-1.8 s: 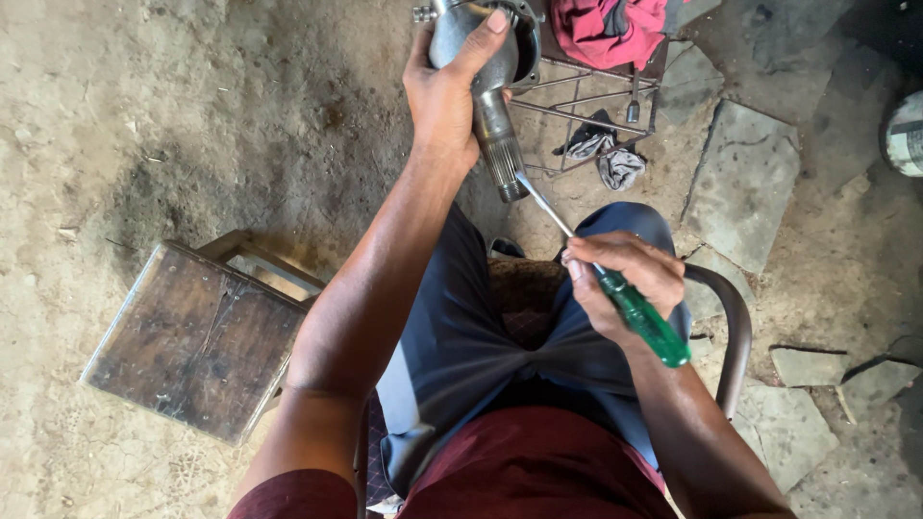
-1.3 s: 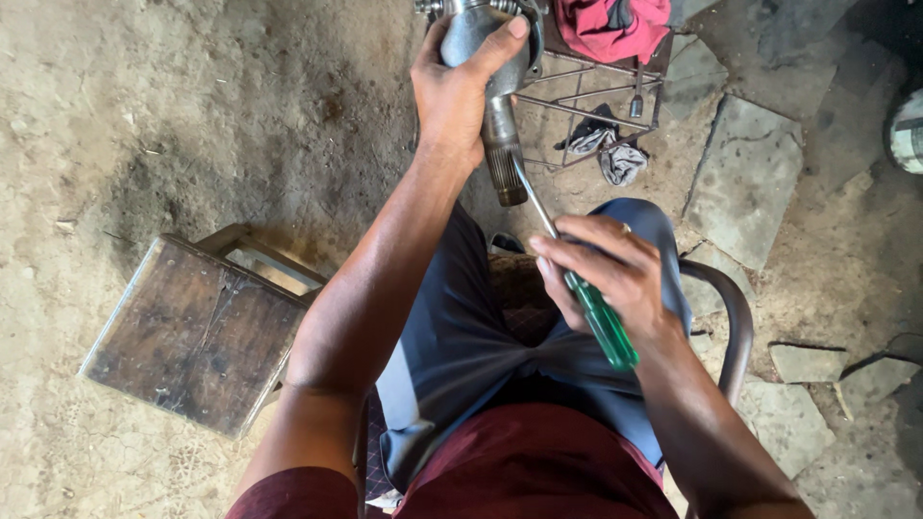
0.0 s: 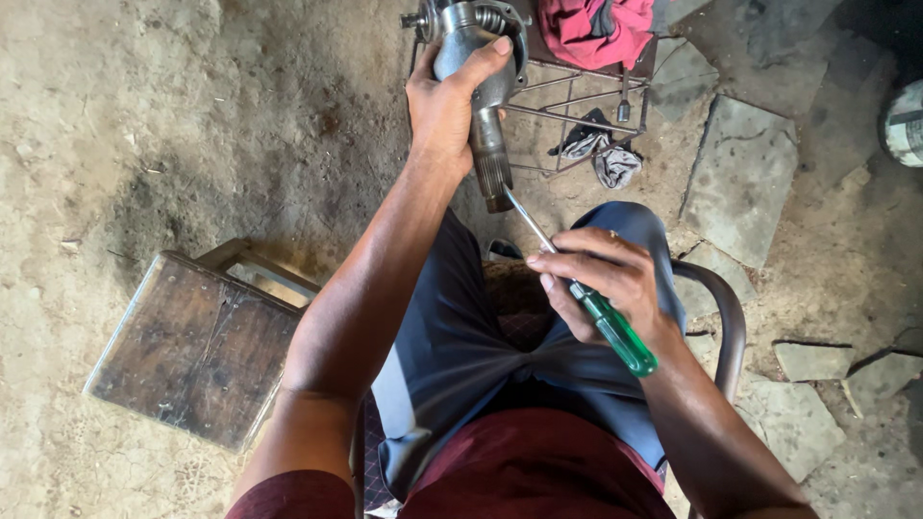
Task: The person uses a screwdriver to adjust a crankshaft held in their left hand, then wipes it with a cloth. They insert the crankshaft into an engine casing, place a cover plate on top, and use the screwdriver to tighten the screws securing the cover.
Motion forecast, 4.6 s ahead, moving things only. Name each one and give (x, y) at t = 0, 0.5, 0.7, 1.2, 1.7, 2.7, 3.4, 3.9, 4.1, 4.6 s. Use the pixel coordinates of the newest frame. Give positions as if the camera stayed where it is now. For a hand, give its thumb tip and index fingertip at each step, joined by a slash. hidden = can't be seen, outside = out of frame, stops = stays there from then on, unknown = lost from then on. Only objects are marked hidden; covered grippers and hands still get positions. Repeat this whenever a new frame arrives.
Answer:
green-handled screwdriver: (580, 288) (563, 276) (566, 292) (553, 282) (582, 295) (573, 275) (572, 283) (568, 291) (569, 281) (600, 289)
left hand: (502, 47)/(474, 32) (502, 52)/(479, 40) (502, 50)/(480, 43) (495, 47)/(471, 39) (482, 34)/(464, 30) (497, 49)/(475, 36) stops
right hand: (548, 274)/(536, 260) (537, 258)/(523, 247) (539, 274)/(525, 264) (528, 266)/(517, 251) (549, 276)/(542, 261) (541, 258)/(534, 250) (540, 270)/(530, 265) (541, 274)/(529, 267) (539, 265)/(529, 259) (565, 275)/(559, 264)

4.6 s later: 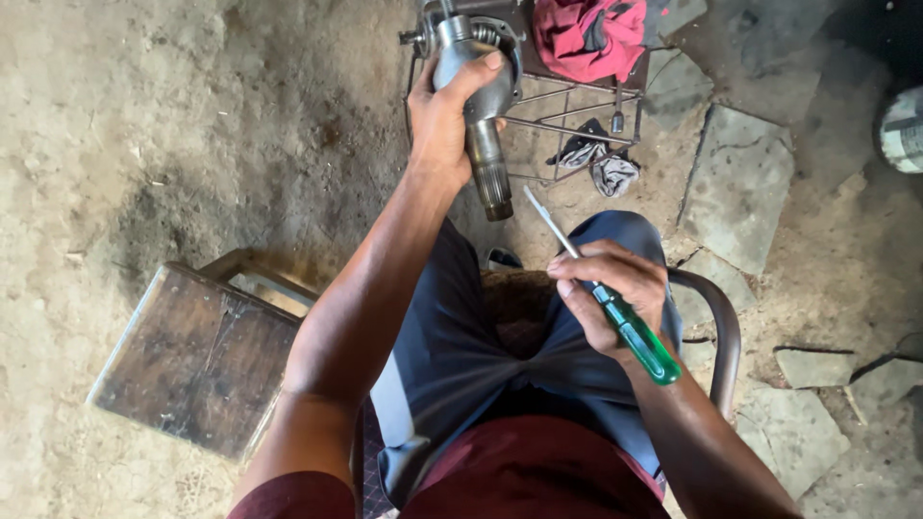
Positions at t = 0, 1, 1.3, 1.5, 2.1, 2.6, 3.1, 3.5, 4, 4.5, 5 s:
green-handled screwdriver: (600, 293) (569, 283) (578, 280) (577, 296) (568, 294) (579, 269) (586, 301) (582, 303) (571, 291) (584, 296) (577, 296)
right hand: (565, 279)/(559, 268) (541, 272)/(534, 265) (547, 274)/(537, 266) (544, 285)/(536, 280) (535, 280)/(526, 277) (552, 254)/(542, 245) (550, 289)/(545, 283) (547, 292)/(540, 284) (540, 276)/(533, 270) (551, 283)/(545, 275) (545, 286)/(535, 276)

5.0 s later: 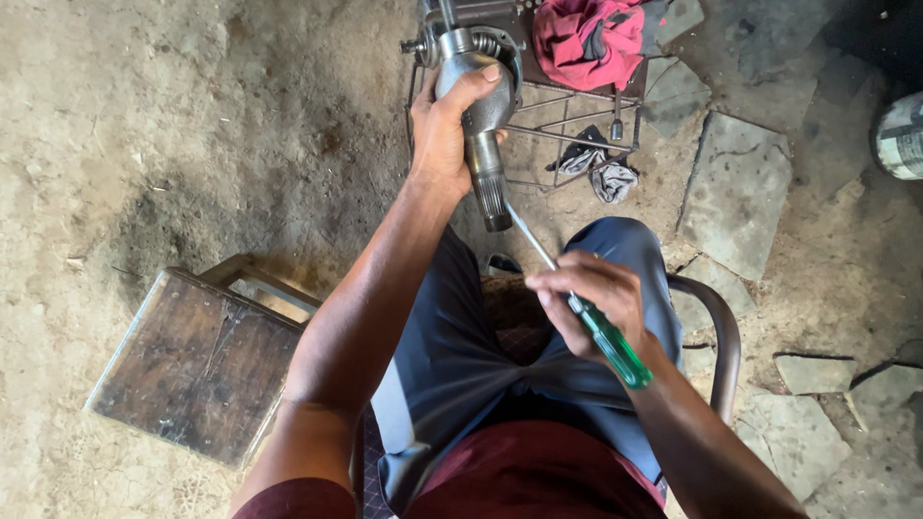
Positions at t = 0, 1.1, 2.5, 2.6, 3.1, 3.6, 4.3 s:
green-handled screwdriver: (574, 300) (569, 279) (576, 289) (579, 299) (603, 306) (584, 302) (580, 293)
left hand: (488, 75)/(481, 61) (492, 78)/(487, 62) (486, 75)/(483, 53) (482, 71)/(478, 53) (470, 78)/(484, 68) (468, 83)/(484, 56) (476, 87)/(478, 64)
right hand: (542, 290)/(532, 280) (542, 270)/(533, 264) (545, 280)/(534, 272) (546, 291)/(538, 285) (564, 299)/(560, 293) (550, 294)/(542, 286) (550, 284)/(541, 276)

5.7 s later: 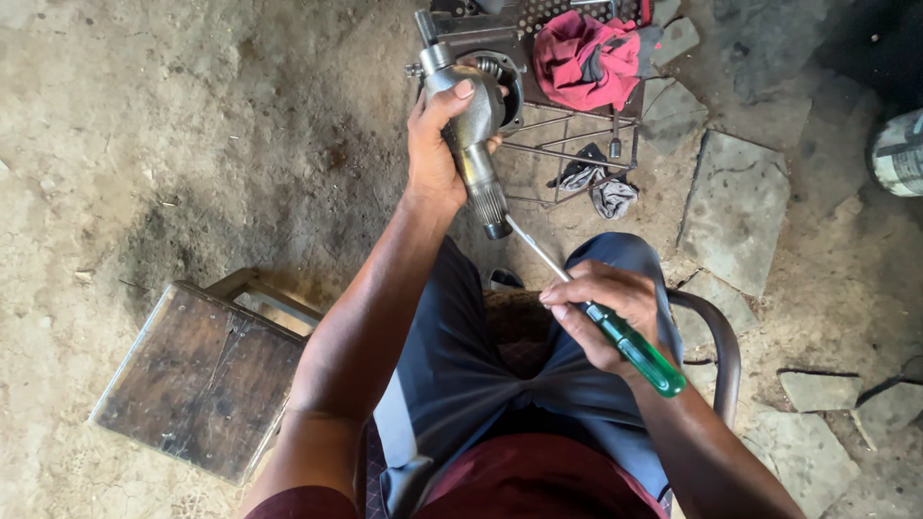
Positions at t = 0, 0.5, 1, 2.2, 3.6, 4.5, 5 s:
green-handled screwdriver: (593, 308) (572, 316) (565, 305) (577, 307) (555, 246) (593, 269) (561, 308)
left hand: (461, 88)/(469, 68) (467, 90)/(471, 72) (478, 94)/(479, 77) (464, 86)/(468, 72) (440, 89)/(473, 55) (424, 65)/(476, 78) (450, 61)/(478, 83)
right hand: (556, 303)/(552, 297) (548, 310)/(538, 302) (544, 296)/(532, 290) (546, 301)/(538, 293) (517, 239)/(522, 214) (559, 244)/(558, 222) (534, 299)/(524, 285)

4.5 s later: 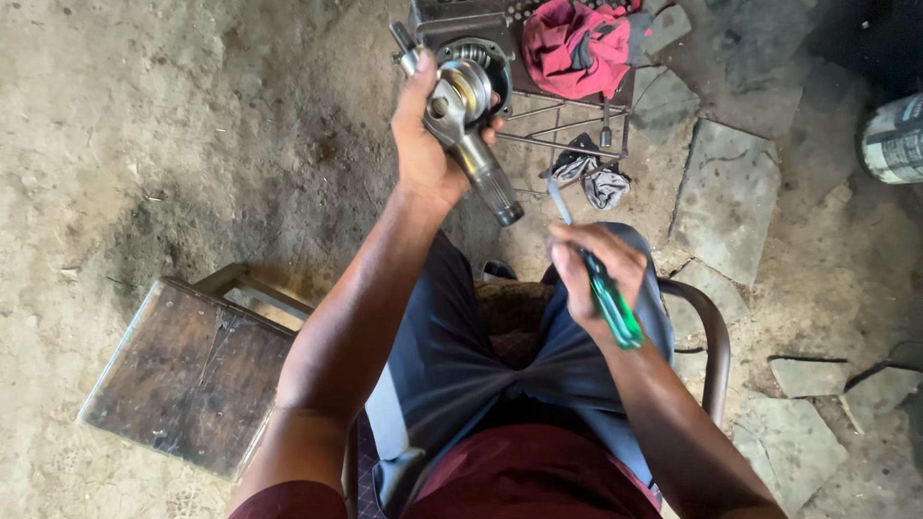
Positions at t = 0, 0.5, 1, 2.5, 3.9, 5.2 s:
green-handled screwdriver: (593, 268) (560, 309) (541, 310) (565, 291) (552, 301) (552, 294)
left hand: (418, 61)/(472, 74) (446, 57)/(473, 79) (466, 61)/(479, 82) (475, 69)/(485, 95) (463, 69)/(465, 88) (473, 80)/(478, 101)
right hand: (558, 244)/(557, 222) (533, 300)/(523, 287) (513, 294)/(502, 285) (530, 280)/(522, 270) (522, 290)/(513, 285) (526, 284)/(519, 276)

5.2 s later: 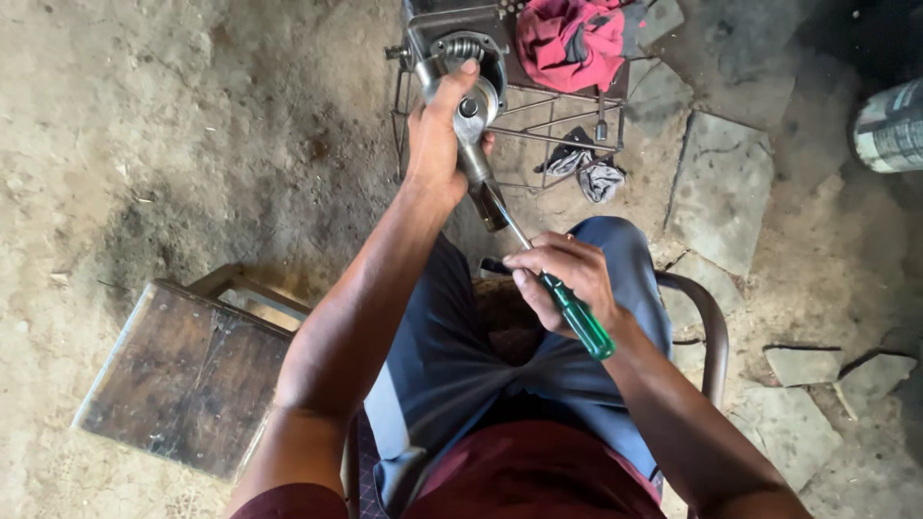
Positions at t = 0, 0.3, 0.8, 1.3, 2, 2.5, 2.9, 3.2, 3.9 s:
green-handled screwdriver: (548, 280) (562, 301) (550, 297) (538, 286) (535, 281) (575, 299) (566, 299) (557, 288) (565, 290)
left hand: (467, 69)/(473, 90) (446, 57)/(456, 75) (459, 65)/(468, 86) (460, 63)/(466, 84) (455, 63)/(468, 85) (447, 60)/(466, 77) (445, 58)/(465, 75) (445, 58)/(465, 70) (447, 65)/(469, 75)
right hand: (522, 270)/(515, 263) (528, 290)/(526, 284) (522, 285)/(514, 279) (514, 276)/(506, 271) (506, 270)/(500, 262) (544, 293)/(536, 286) (534, 293)/(528, 285) (524, 281)/(519, 273) (531, 282)/(522, 272)

